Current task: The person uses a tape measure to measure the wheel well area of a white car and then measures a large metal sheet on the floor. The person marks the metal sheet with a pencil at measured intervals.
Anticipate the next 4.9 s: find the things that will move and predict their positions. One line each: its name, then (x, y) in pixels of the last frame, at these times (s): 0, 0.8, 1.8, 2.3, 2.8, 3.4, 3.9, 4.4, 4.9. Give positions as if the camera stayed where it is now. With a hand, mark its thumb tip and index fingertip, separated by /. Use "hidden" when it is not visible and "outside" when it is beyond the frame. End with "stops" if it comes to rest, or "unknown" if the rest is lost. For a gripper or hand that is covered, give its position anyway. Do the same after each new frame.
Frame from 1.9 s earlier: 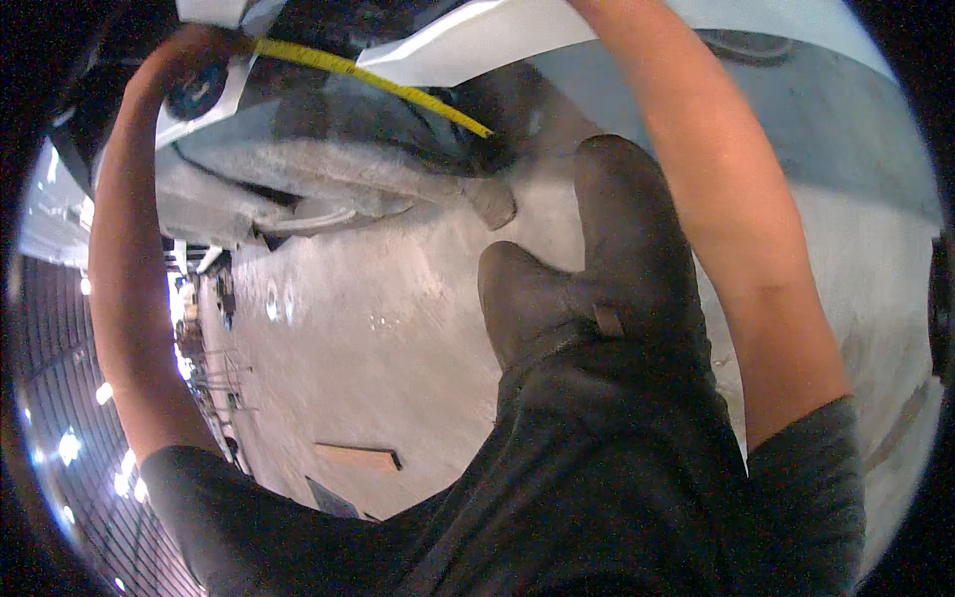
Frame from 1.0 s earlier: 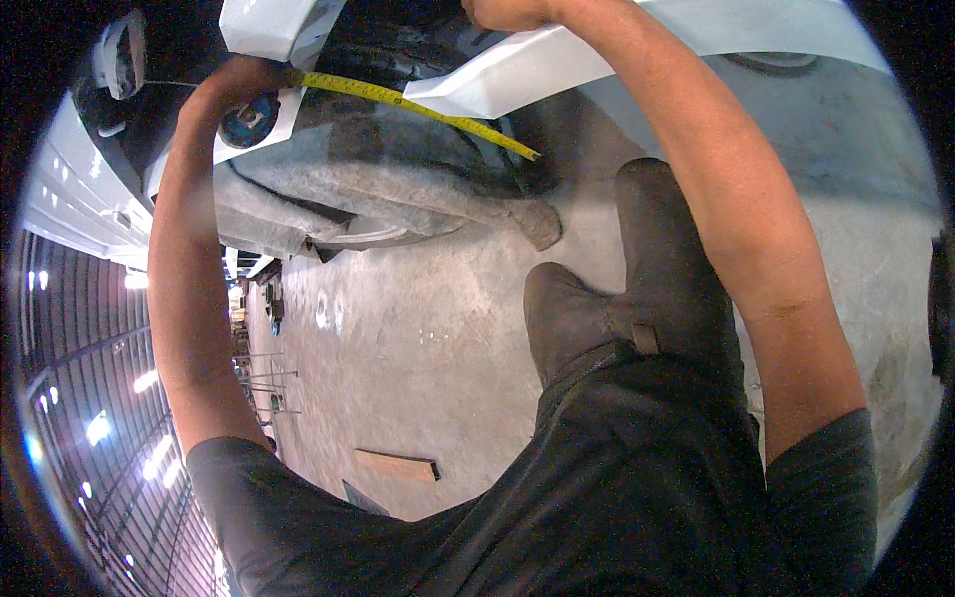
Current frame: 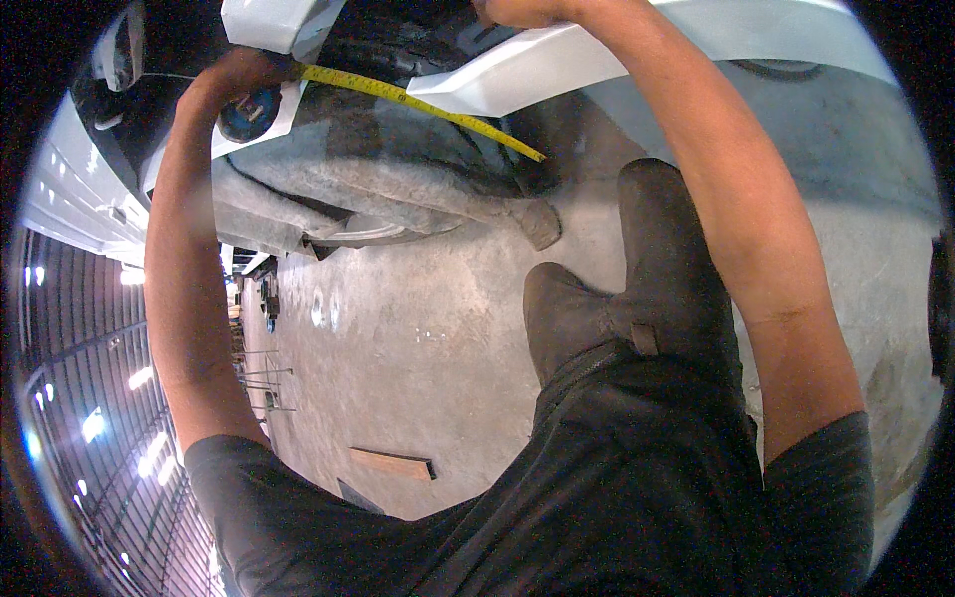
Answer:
blue and black tape measure with yellow blade: (249, 113) (243, 126) (251, 121) (261, 130) (269, 118) (267, 115) (263, 115) (270, 115) (261, 122)
left hand: (295, 73)/(287, 69) (284, 89)/(273, 83) (298, 77)/(278, 80) (289, 89)/(285, 78) (303, 79)/(289, 76) (295, 85)/(278, 90) (291, 83)/(271, 84) (300, 80)/(288, 75) (303, 79)/(293, 80)
right hand: (516, 11)/(517, 10) (494, 18)/(498, 16) (488, 3)/(490, 2) (493, 19)/(489, 22) (521, 22)/(498, 20) (475, 3)/(459, 12) (552, 171)/(555, 169) (553, 170)/(557, 168) (543, 184)/(547, 190)

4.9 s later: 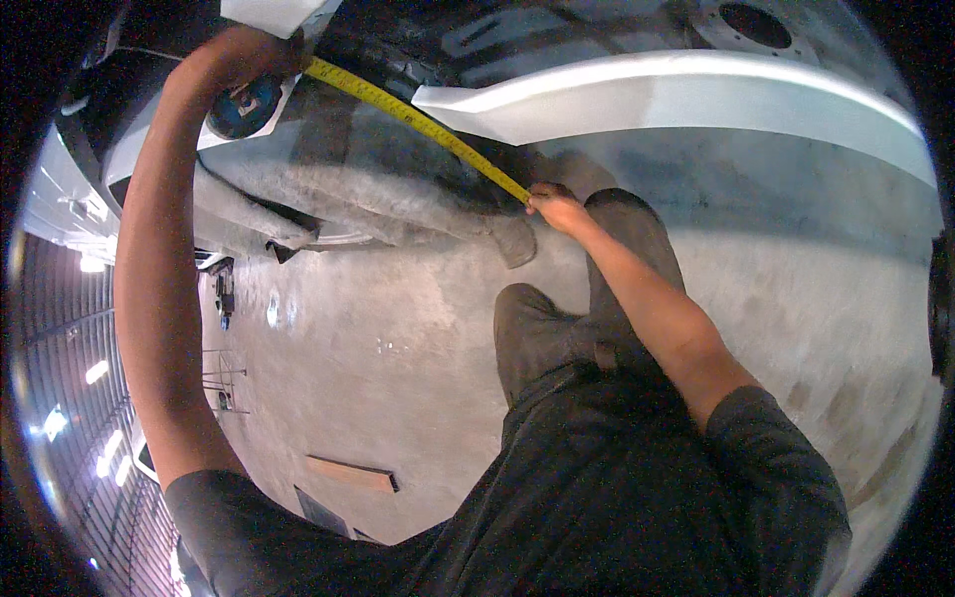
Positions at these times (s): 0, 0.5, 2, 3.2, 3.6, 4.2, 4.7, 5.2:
blue and black tape measure with yellow blade: (245, 106) (234, 114) (228, 124) (208, 111) (203, 110) (217, 126) (218, 125) (209, 133)
left hand: (301, 61)/(289, 61) (284, 71)/(271, 66) (289, 74)/(271, 69) (258, 54)/(250, 48) (251, 63)/(251, 46) (255, 83)/(244, 80) (251, 86)/(243, 78) (245, 84)/(233, 80)

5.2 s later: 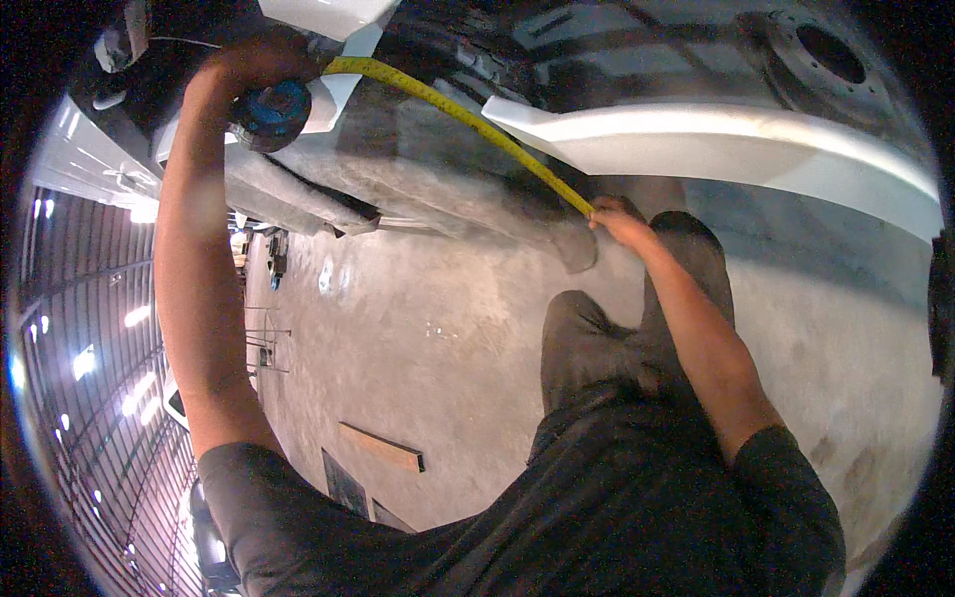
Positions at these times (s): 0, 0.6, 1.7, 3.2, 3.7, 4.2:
blue and black tape measure with yellow blade: (272, 113) (270, 105) hidden hidden hidden (333, 102)

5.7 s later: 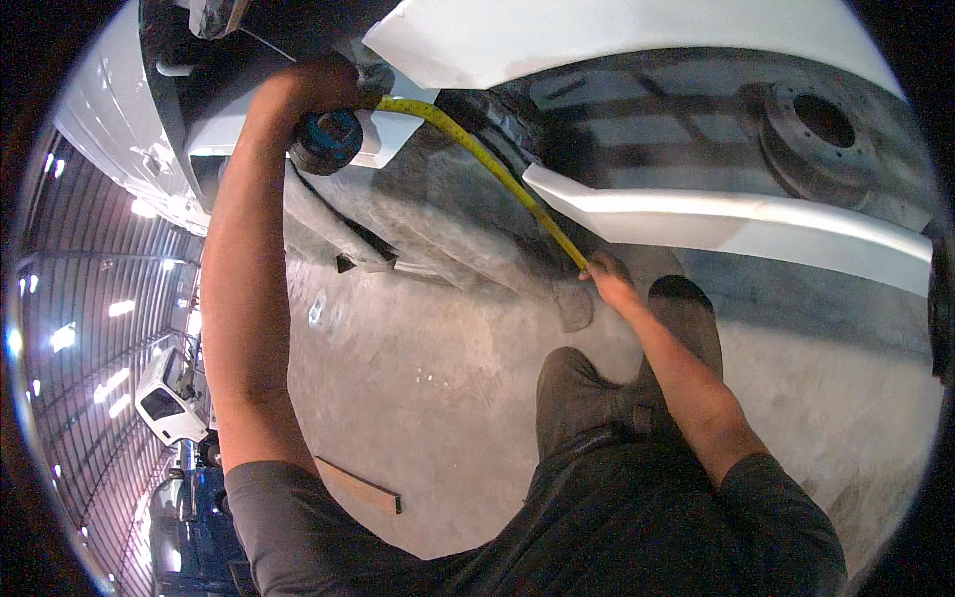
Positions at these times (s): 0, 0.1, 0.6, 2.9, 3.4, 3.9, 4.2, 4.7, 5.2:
blue and black tape measure with yellow blade: (327, 139) (327, 142) (324, 141) hidden (302, 130) (292, 130) (297, 124) (314, 125) (320, 145)
right hand: (591, 263)/(592, 268) (588, 266)/(588, 270) (576, 268)/(577, 273) (585, 255)/(586, 251) (575, 268)/(573, 268) (561, 275)/(559, 271) stops

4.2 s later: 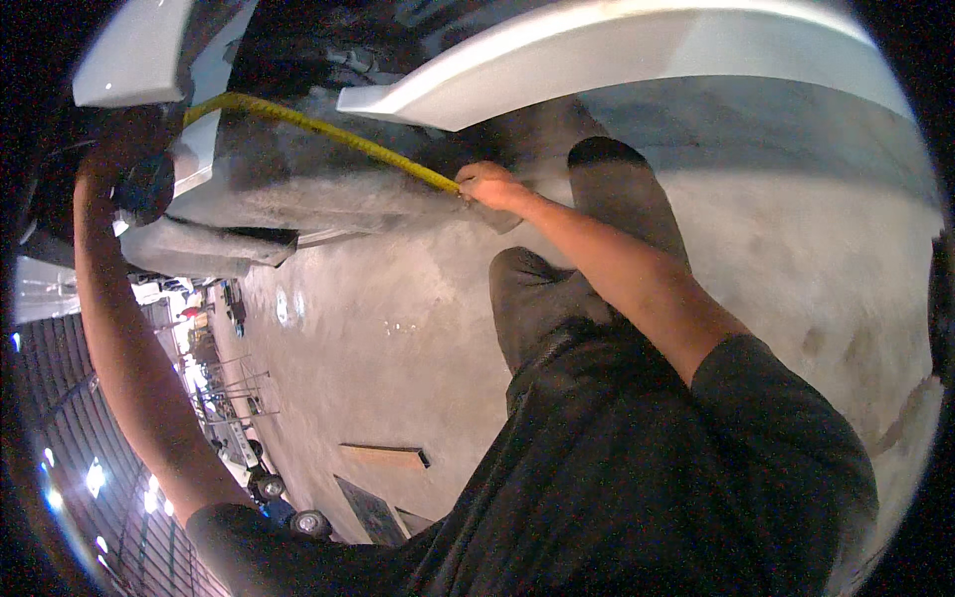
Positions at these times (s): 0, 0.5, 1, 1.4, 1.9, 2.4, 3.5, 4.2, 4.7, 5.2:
blue and black tape measure with yellow blade: (145, 187) (161, 176) (175, 189) (186, 178) (192, 174) (194, 172) (388, 470) (501, 505) (505, 503) (606, 579)
left hand: (159, 135)/(148, 131) (170, 133)/(155, 132) (179, 141)/(162, 145) (187, 126)/(169, 131) (183, 132)/(165, 134) (188, 122)/(174, 126) (378, 445)/(380, 441) (494, 495)/(491, 486) (474, 492)/(483, 484) (577, 574)/(590, 565)
right hand: (460, 190)/(458, 187) (467, 185)/(469, 185) (460, 187)/(463, 190) (463, 179)/(463, 174) (463, 177)/(463, 175) (465, 175)/(468, 173) (498, 178)/(472, 175) (365, 40)/(361, 30) (352, 75)/(349, 68) (385, 92)/(378, 95)

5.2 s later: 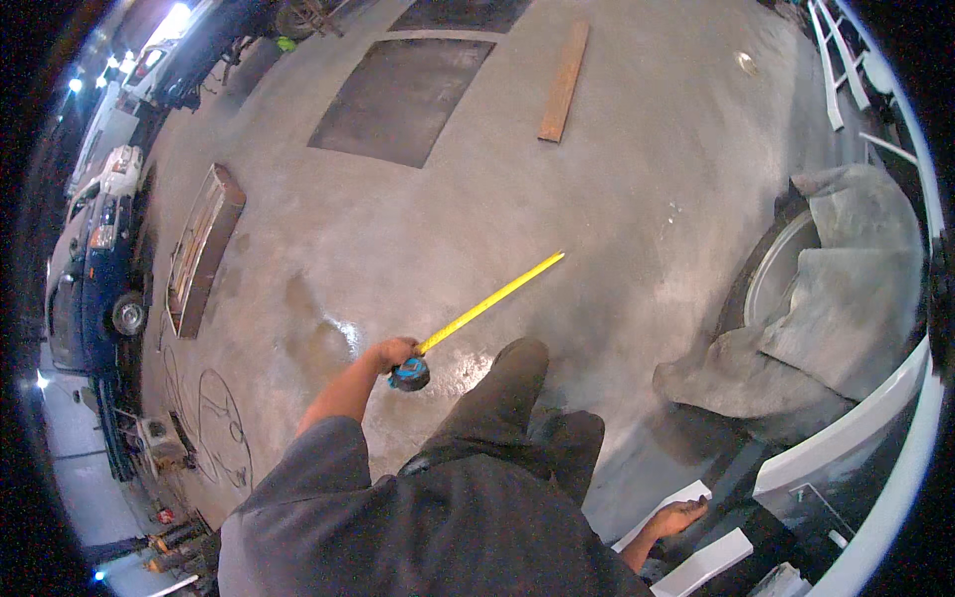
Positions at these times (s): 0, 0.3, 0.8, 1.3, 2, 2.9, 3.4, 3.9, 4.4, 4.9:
blue and black tape measure with yellow blade: (409, 373) (375, 417) (353, 418) (339, 381) (353, 373) (234, 250) (235, 241) (233, 186) (227, 119) (251, 58)
small white marking pencil: hidden hidden hidden hidden hidden hidden (226, 2) outside outside outside
left hand: (420, 355)/(419, 355) (378, 399)/(378, 400) (348, 404)/(352, 396) (330, 360)/(334, 358) (340, 355)/(346, 356) (230, 232)/(236, 237) (231, 243)/(235, 250) (239, 169)/(243, 176) (231, 109)/(234, 113) (262, 46)/(264, 51)
right hand: (694, 503)/(704, 494) (671, 477)/(678, 467) (609, 405)/(598, 393) (612, 361)/(602, 355) (249, 1)/(246, 17) unknown

